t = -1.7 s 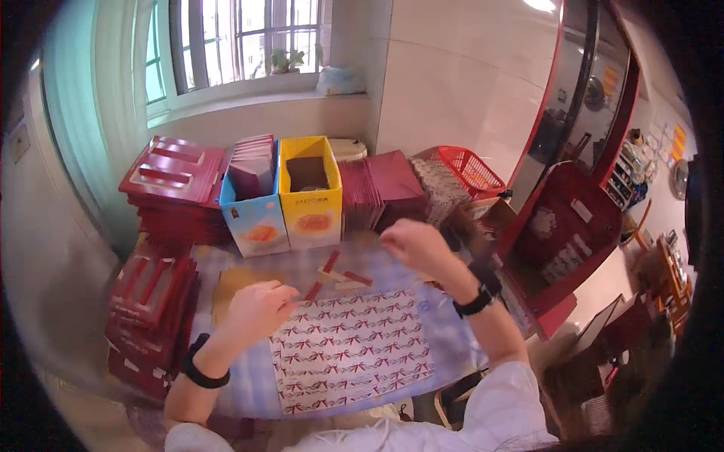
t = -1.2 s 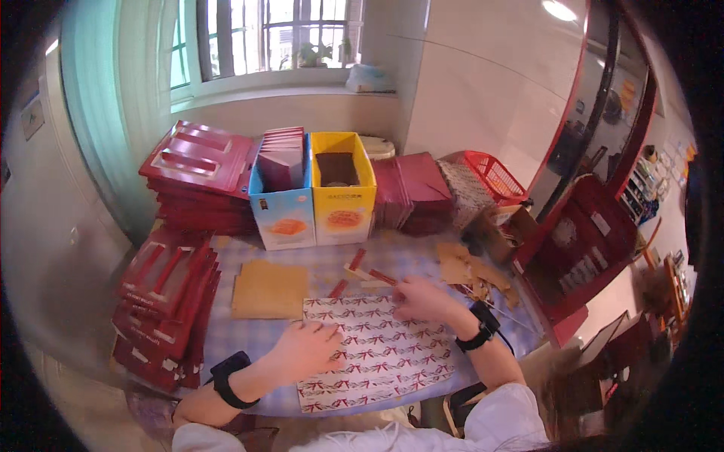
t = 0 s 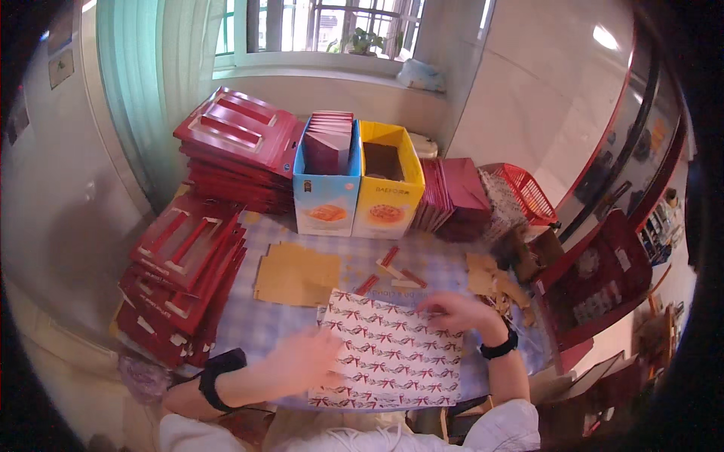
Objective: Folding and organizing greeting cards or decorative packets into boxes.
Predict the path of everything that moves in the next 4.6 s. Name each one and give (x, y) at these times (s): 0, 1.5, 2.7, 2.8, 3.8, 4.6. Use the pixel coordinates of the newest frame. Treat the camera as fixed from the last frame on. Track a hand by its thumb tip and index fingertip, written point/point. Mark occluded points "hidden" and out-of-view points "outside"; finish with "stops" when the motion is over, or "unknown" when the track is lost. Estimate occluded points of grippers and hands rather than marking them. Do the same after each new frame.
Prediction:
white card with red ribbon pattern: (390, 353) (374, 367) (378, 366) stops
left hand: (335, 378)/(328, 349) (302, 326)/(304, 309) (310, 342)/(314, 312) (314, 346)/(320, 316) (324, 356)/(328, 323) (326, 356)/(328, 326)
right hand: (429, 327)/(421, 311) (324, 306)/(325, 302) (439, 346)/(438, 339) (438, 347)/(437, 339) (432, 355)/(428, 344) (427, 339)/(427, 335)

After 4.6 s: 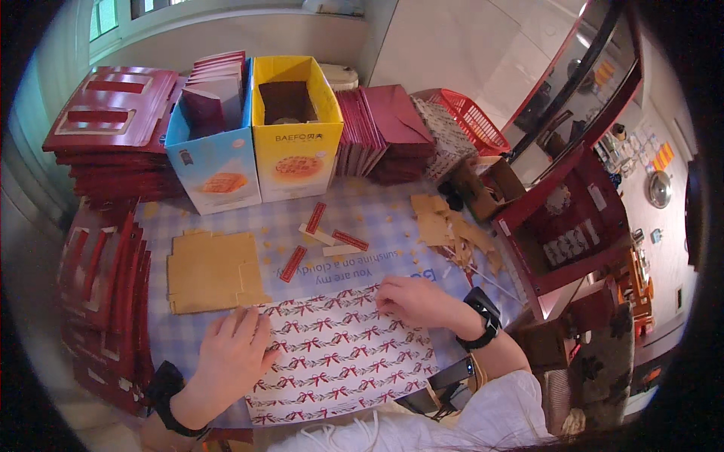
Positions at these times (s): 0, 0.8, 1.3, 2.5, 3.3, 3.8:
red Merry Christmas label: (292, 263) (292, 263) (292, 263) (294, 271) (383, 302) (382, 306)
left hand: (274, 357)/(264, 323) (272, 357)/(264, 324) (271, 355)/(264, 323) (274, 353)/(258, 337) (353, 327)/(360, 311) (346, 327)/(353, 319)
right hand: (384, 311)/(383, 305) (383, 311)/(382, 304) (387, 311)/(382, 305) (304, 266)/(296, 258) (370, 301)/(373, 290) (381, 315)/(378, 304)

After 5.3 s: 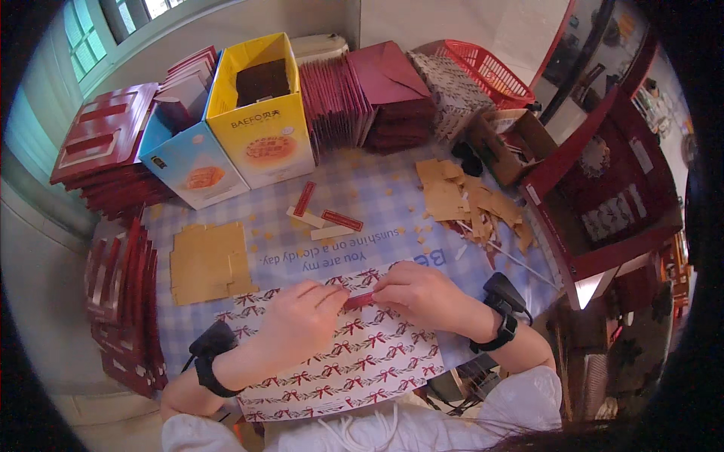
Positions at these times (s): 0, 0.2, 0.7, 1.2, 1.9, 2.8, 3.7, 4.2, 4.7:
left hand: (330, 313)/(343, 298) (332, 316)/(344, 299) (335, 316)/(349, 298) (348, 318)/(345, 305) (340, 313)/(343, 305) (349, 323)/(347, 315) (351, 318)/(341, 310) stops

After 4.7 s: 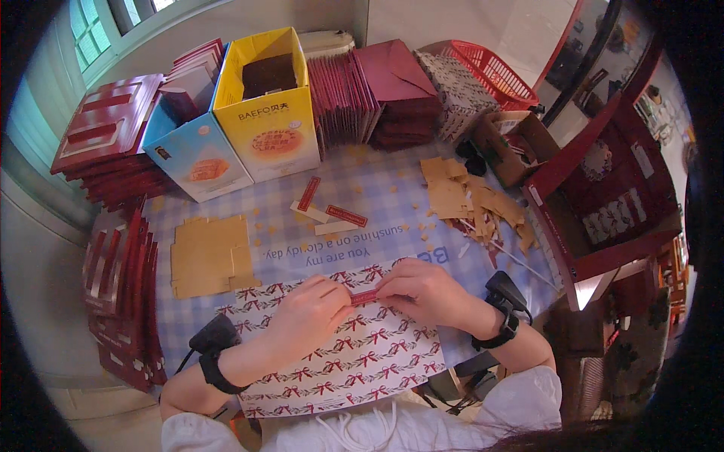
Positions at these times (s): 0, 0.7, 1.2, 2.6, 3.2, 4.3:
white card with red ribbon pattern: (337, 345) (337, 345) (337, 345) (279, 335) (220, 303) (215, 289)
red Merry Christmas label: (363, 297) (366, 297) (367, 296) (353, 244) (312, 213) (332, 161)
left hand: (352, 313)/(343, 305) (340, 314)/(359, 302) (350, 321)/(359, 304) (262, 263)/(253, 237) (159, 235)/(162, 222) (165, 225)/(168, 210)
right hand: (387, 304)/(384, 298) (388, 304)/(383, 298) (387, 305)/(381, 297) (353, 251)/(352, 204) (337, 227)/(312, 199) (312, 270)/(312, 185)

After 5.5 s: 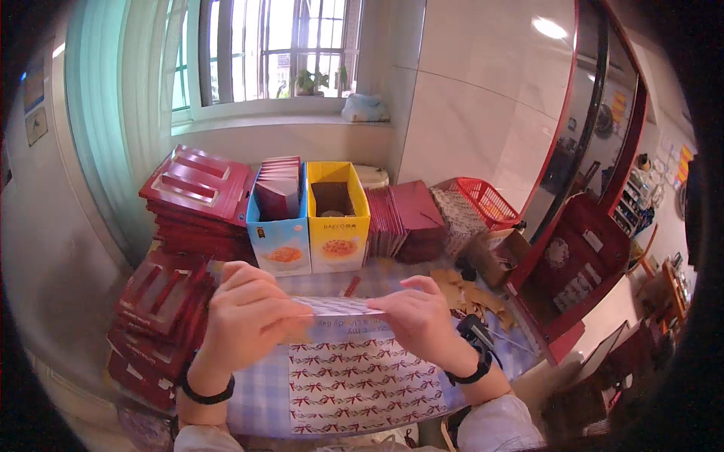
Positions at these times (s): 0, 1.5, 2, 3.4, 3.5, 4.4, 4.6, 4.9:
white card with red ribbon pattern: (337, 306) (363, 266) (349, 278) (376, 246) (377, 246) (427, 183) (433, 188) (435, 195)
red Merry Christmas label: hidden hidden (344, 254) (378, 211) (380, 208) hidden hidden hidden
left hand: (306, 317)/(301, 313) (325, 292)/(339, 269) (337, 292)/(342, 279) (357, 315)/(358, 311) (357, 313)/(358, 307) (430, 203)/(413, 209) (436, 211)/(427, 205) (437, 216)/(432, 196)
right hand: (381, 315)/(371, 305) (370, 297)/(374, 277) (363, 304)/(355, 284) (395, 263)/(391, 268) (393, 261)/(391, 266) (440, 229)/(435, 225) (437, 223)/(439, 217) (444, 211)/(446, 210)

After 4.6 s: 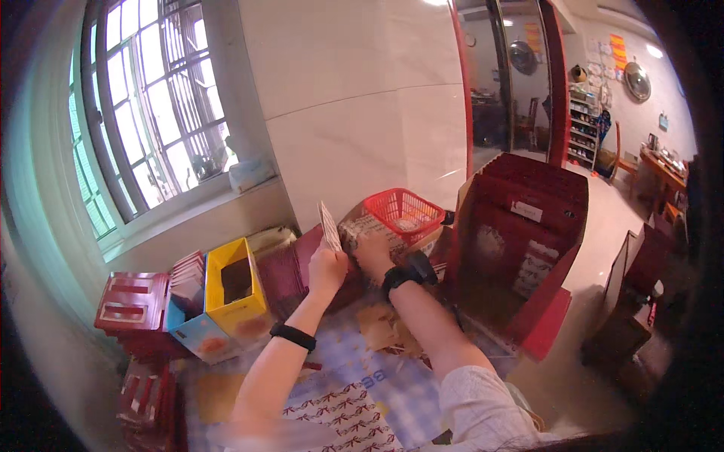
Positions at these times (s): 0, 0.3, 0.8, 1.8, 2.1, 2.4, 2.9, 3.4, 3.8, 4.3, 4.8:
white card with red ribbon pattern: (329, 228) (337, 232) (353, 237) hidden hidden hidden hidden hidden hidden hidden hidden
left hand: (339, 251)/(331, 246) (348, 252)/(335, 235) (370, 255)/(347, 244) (387, 287)/(380, 291) (335, 325)/(329, 317) (245, 391)/(240, 385) (238, 420)/(240, 414) (243, 421)/(242, 416) (241, 422)/(243, 412) (243, 420)/(244, 411) (252, 429)/(250, 416)
right hand: (359, 254)/(361, 247) (362, 239)/(365, 236) (368, 243)/(374, 235) (363, 253)/(371, 244) (338, 257)/(337, 248) (306, 371)/(302, 366) (258, 407)/(256, 402) (250, 409)/(257, 401) (247, 408)/(256, 400) (255, 394)/(256, 390) (357, 397)/(347, 390)

